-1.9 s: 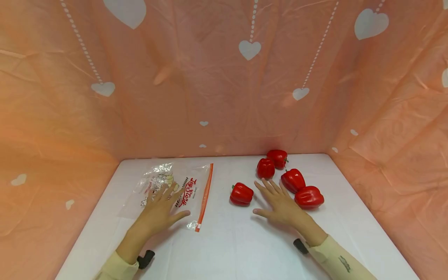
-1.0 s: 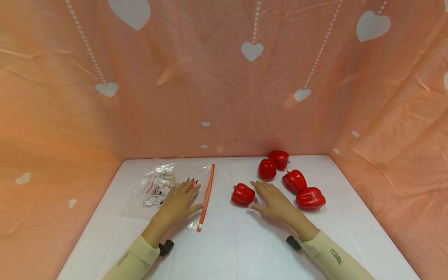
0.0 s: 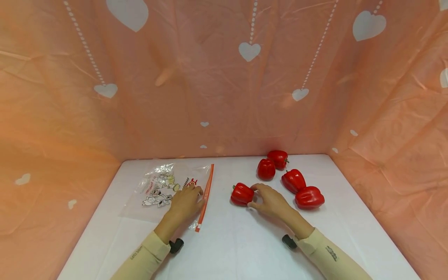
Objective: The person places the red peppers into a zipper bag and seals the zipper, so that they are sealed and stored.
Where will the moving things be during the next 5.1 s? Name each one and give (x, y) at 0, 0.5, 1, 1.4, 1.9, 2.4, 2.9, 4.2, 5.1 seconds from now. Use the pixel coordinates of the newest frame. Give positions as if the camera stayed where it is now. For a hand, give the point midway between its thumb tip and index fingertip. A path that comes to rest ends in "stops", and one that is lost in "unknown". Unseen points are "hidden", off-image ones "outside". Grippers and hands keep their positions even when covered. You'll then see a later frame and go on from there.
red bell pepper: (242, 194) (240, 194) (237, 195) (235, 197) (227, 193) (222, 190) (218, 190) (215, 193) (210, 192)
right hand: (247, 198) (245, 199) (242, 199) (239, 200) (232, 197) (226, 195) (223, 194) (219, 193) (215, 191)

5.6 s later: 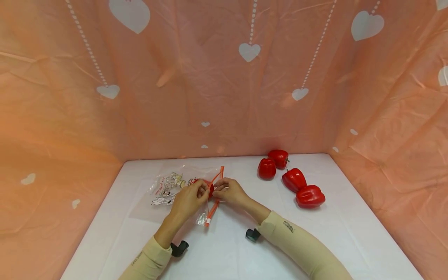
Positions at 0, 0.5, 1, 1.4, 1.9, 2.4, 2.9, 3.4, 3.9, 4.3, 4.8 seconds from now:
right hand: (212, 191) (217, 191) (228, 186) (240, 179) (252, 172) (260, 163) (261, 162) (262, 165) (264, 168) (267, 169) (263, 172)

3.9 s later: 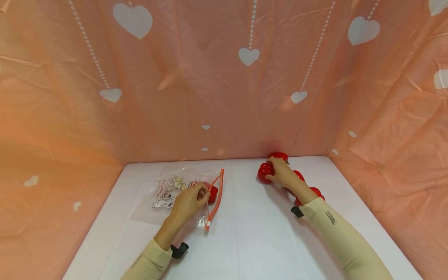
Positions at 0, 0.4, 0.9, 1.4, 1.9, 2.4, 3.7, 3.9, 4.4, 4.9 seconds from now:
red bell pepper: (266, 173) (268, 174) (260, 176) (247, 182) (237, 188) (229, 192) (221, 194) (221, 195) (218, 193) (214, 192)
right hand: (264, 170) (267, 171) (263, 174) (252, 182) (242, 189) (234, 193) (226, 195) (226, 195) (223, 194) (219, 193)

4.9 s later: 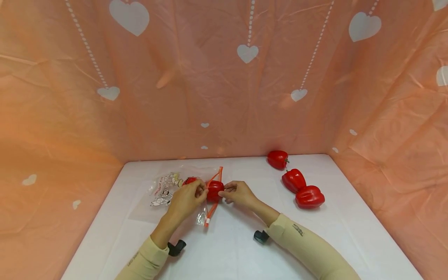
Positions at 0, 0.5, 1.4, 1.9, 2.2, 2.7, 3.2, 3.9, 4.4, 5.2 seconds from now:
red bell pepper: (214, 191) (210, 191) (205, 190) (203, 189) (204, 183) stops
right hand: (218, 192) (215, 192) (208, 191) (209, 191) (214, 191) (228, 191) (246, 191) (272, 186) (293, 182) (307, 191)

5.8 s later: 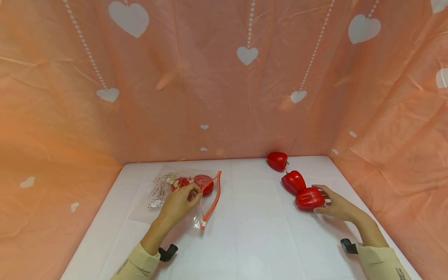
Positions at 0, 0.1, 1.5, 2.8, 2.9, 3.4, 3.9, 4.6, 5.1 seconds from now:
large red bell pepper: (310, 199) (310, 199) (283, 198) (240, 199) (237, 199) (225, 199) (216, 200) (213, 203) (212, 202)
right hand: (310, 200) (310, 200) (287, 199) (243, 199) (240, 200) (227, 199) (218, 201) stops

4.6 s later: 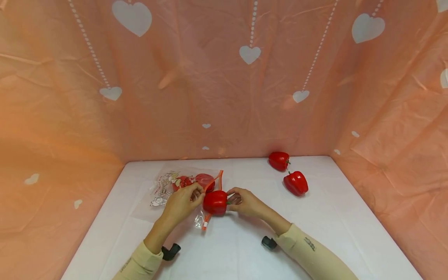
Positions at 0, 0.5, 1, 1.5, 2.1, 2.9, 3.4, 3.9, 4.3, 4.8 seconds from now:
large red bell pepper: (215, 202) (213, 201) (209, 200) (204, 201) (201, 200) (197, 200) stops
right hand: (223, 203) (222, 200) (217, 201) (212, 202) (207, 202) (205, 203) (221, 200) (244, 196) (261, 191) (280, 185)

